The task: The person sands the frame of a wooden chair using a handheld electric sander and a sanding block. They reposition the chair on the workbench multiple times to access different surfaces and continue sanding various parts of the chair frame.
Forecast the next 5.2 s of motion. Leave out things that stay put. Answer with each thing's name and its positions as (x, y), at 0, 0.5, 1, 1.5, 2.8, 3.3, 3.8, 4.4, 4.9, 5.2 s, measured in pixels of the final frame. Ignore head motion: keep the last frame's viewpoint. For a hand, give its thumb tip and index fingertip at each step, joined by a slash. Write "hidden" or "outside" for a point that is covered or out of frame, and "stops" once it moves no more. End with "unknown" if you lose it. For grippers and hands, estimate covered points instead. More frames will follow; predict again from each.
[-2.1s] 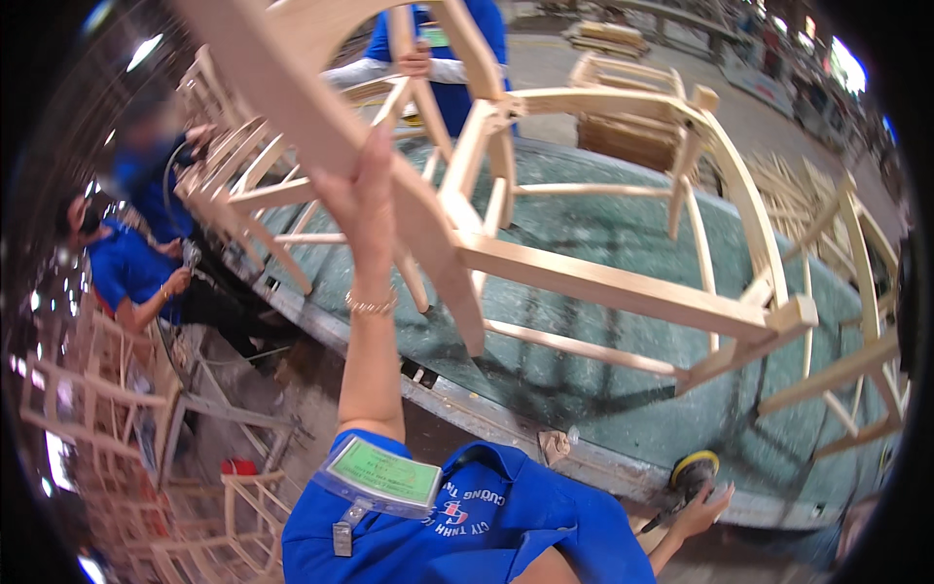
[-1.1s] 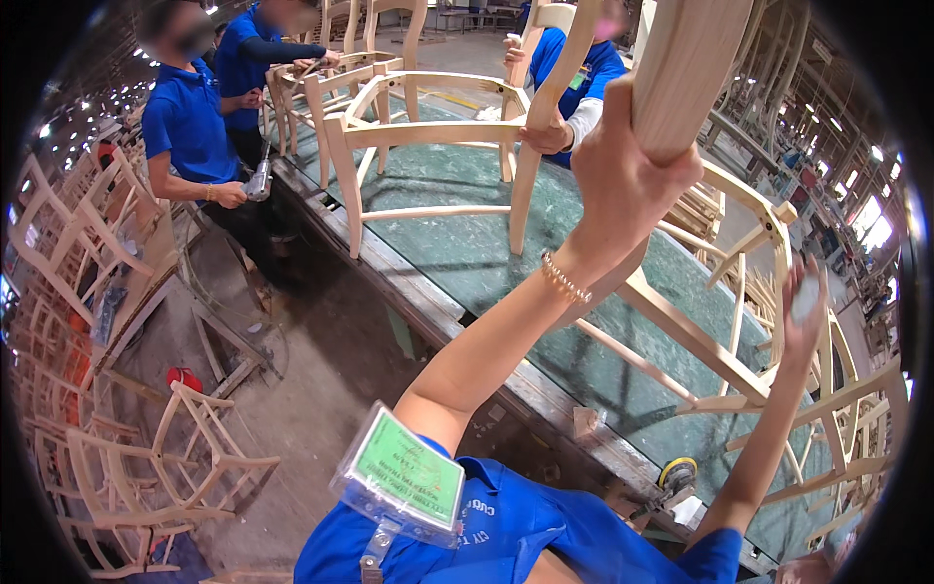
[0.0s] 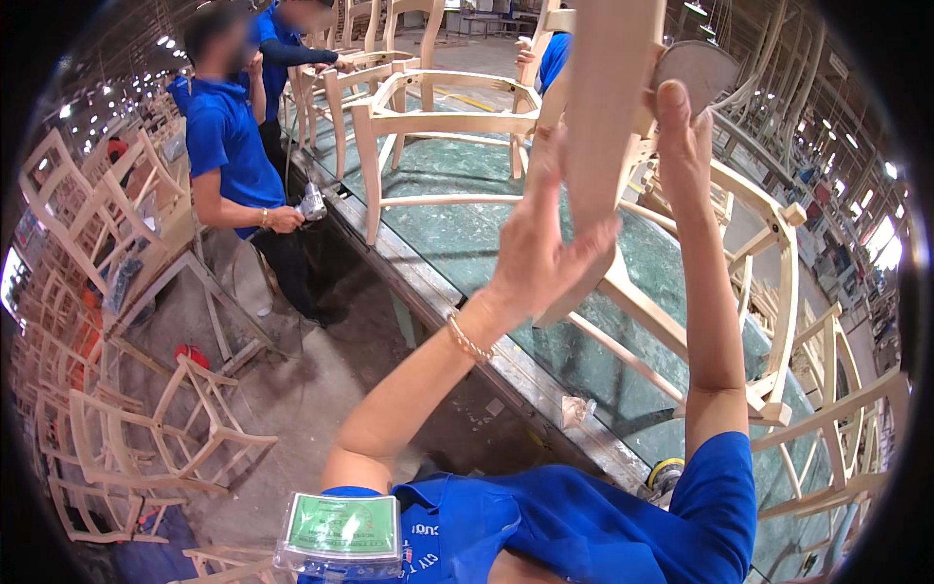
wooden chair frame: (664, 255) (674, 250) (649, 254) (653, 248) (668, 237) (661, 236) (683, 237) (655, 192) stops
wooden chair frame: (452, 124) (452, 124) (452, 124) (452, 124) (452, 124) (452, 124) (452, 124) (452, 124) (403, 73) (436, 88)
round grey sanding block: (695, 76) (689, 102) hidden hidden (684, 103) (694, 97) (731, 124) (603, 147) (558, 120) (536, 109)
left hand: (618, 230)/(578, 154) (397, 296)/(402, 280) (409, 356)/(413, 347) (304, 191)/(275, 166) (237, 175)/(224, 167) (294, 152)/(275, 139) (420, 117)/(390, 95) (389, 110)/(365, 99) (400, 115)/(359, 105) (417, 113)/(382, 97)
right hand: (683, 77)/(658, 59) (670, 84)/(695, 79) (656, 72)/(684, 70) (659, 79)/(682, 75) (665, 83)/(692, 78) (668, 86)/(694, 86) (704, 115)/(719, 111) (595, 125)/(607, 117) (536, 100)/(540, 102) (529, 104)/(539, 109)

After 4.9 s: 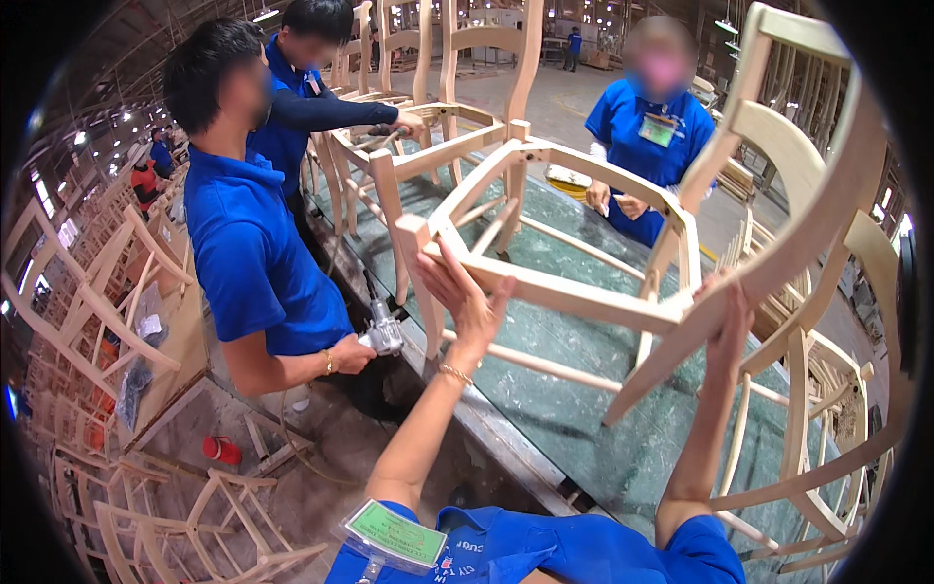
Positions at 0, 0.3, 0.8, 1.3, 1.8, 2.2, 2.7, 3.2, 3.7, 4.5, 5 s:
wooden chair frame: (569, 255) (615, 260) (650, 237) (649, 236) (649, 238) (636, 229) (629, 229) (625, 226) (650, 242) (649, 261) (639, 250)
round grey sanding block: (786, 385) (757, 343) (703, 280) (709, 277) (701, 267) (705, 272) (706, 277) (697, 273) hidden hidden (775, 301)
left hand: (519, 281)/(438, 246) (547, 277)/(475, 227) (550, 180)/(520, 157) (556, 302)/(557, 285) (601, 334)/(607, 298) (609, 326)/(612, 282) (609, 330)/(613, 281) (608, 333)/(612, 280) (579, 236)/(575, 195) (637, 291)/(606, 265) (626, 291)/(611, 256)
right hand: (732, 284)/(724, 272) (753, 336)/(748, 322) (666, 254)/(682, 253) (665, 253)/(717, 262) (660, 244)/(695, 246) (667, 249)/(694, 252) (669, 254)/(687, 254) (662, 249)/(672, 248) (709, 271)/(717, 262) (753, 280)/(742, 281) (751, 282)/(746, 276)

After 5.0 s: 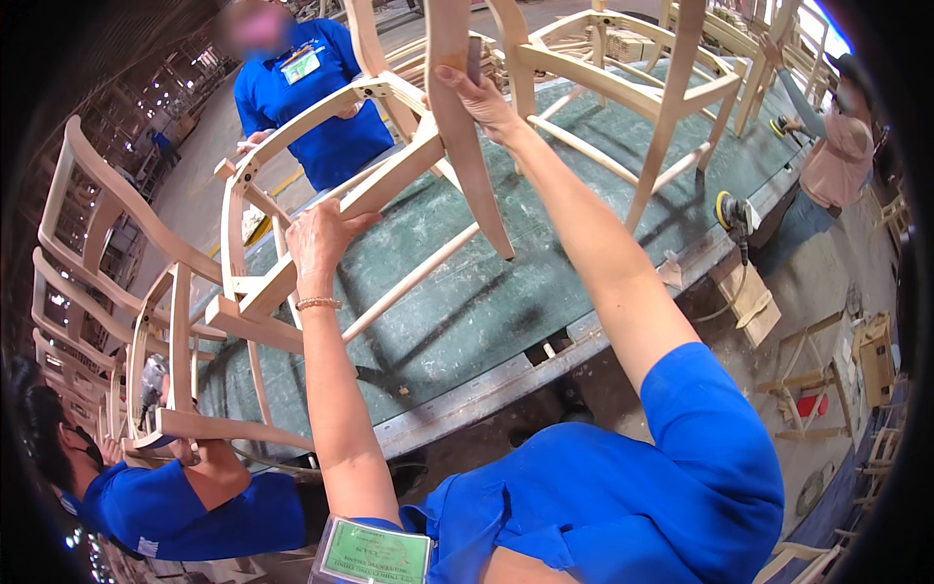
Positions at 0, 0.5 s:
wooden chair frame: (350, 182) (371, 206)
round grey sanding block: (474, 58) (559, 147)
left hand: (379, 218)/(337, 220) (421, 277)/(378, 296)
right hand: (441, 74)/(432, 78) (564, 103)/(521, 107)

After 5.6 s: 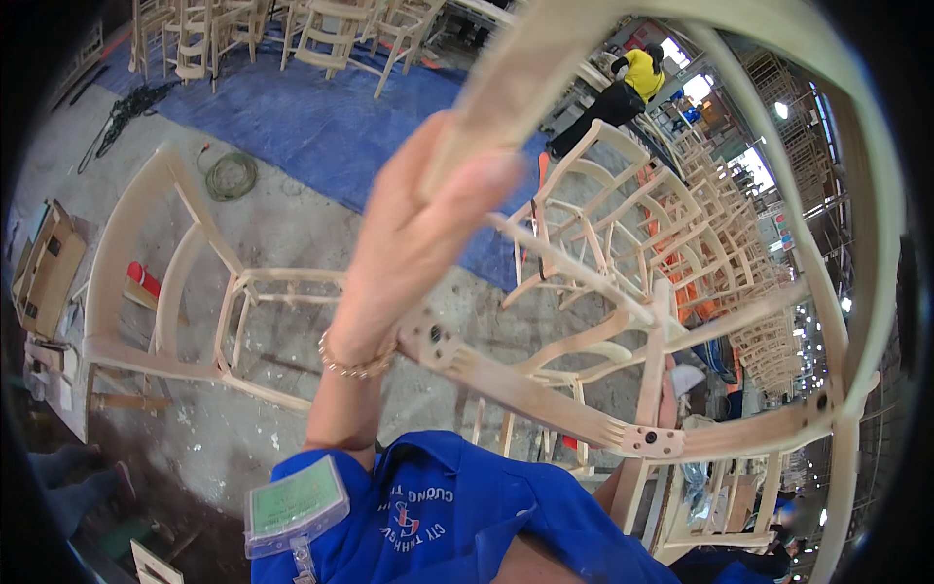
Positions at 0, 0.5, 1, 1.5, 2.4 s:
wooden chair frame: (642, 365) (562, 249) (563, 221) (516, 244) (505, 195)
round grey sanding block: hidden (786, 309) (760, 241) (686, 216) (661, 218)
left hand: (510, 176)/(501, 157) (375, 224)/(397, 224) (420, 162)/(424, 182) (409, 168)/(407, 188) (401, 190)/(402, 200)

